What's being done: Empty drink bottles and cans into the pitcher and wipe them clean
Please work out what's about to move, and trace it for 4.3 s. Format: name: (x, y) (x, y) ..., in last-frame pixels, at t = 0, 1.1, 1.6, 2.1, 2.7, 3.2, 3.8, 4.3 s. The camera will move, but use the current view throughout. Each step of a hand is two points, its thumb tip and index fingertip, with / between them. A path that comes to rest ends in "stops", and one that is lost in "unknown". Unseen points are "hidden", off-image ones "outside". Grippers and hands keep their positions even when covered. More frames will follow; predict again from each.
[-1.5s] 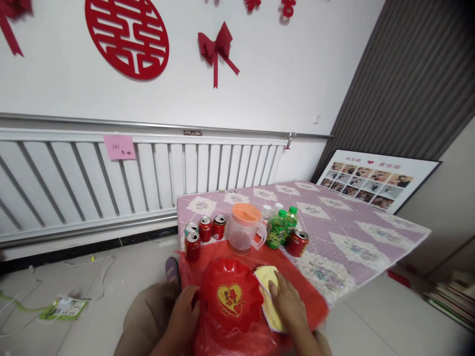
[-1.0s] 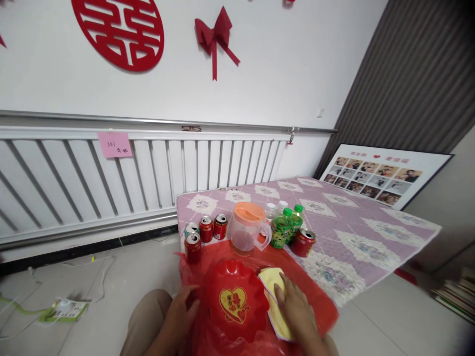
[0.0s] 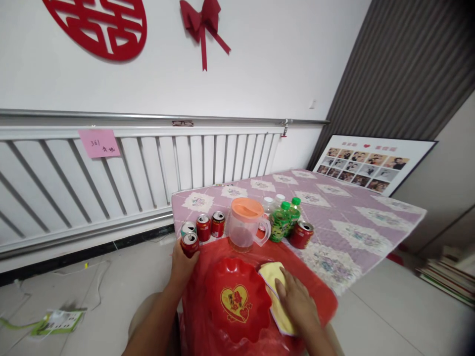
red drink can: (190, 245) (234, 278) stops
left hand: (196, 250)/(184, 236) (238, 289)/(227, 256) (234, 287)/(228, 253) (235, 285)/(230, 256) (234, 286)/(233, 258) (234, 285)/(233, 261) (235, 284)/(227, 255) (234, 291)/(226, 260)

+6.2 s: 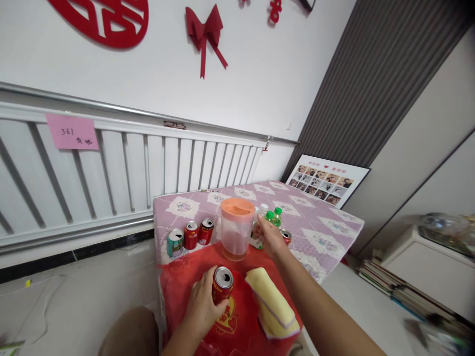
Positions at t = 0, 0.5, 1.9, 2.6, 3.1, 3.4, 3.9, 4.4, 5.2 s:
clear pitcher with orange lid: (248, 240) (270, 255) (271, 281) (267, 277) (263, 275) stops

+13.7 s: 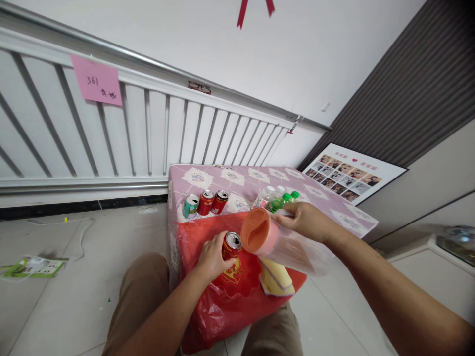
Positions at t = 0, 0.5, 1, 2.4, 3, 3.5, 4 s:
clear pitcher with orange lid: (282, 242) (282, 242) (282, 242) hidden (263, 207) (253, 205) (252, 209)

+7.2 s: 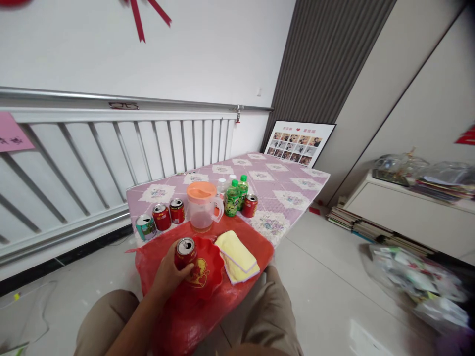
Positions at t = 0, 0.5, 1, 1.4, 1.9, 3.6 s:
yellow cloth: (237, 256) (237, 256) (237, 256) (230, 254) (234, 245) (198, 272)

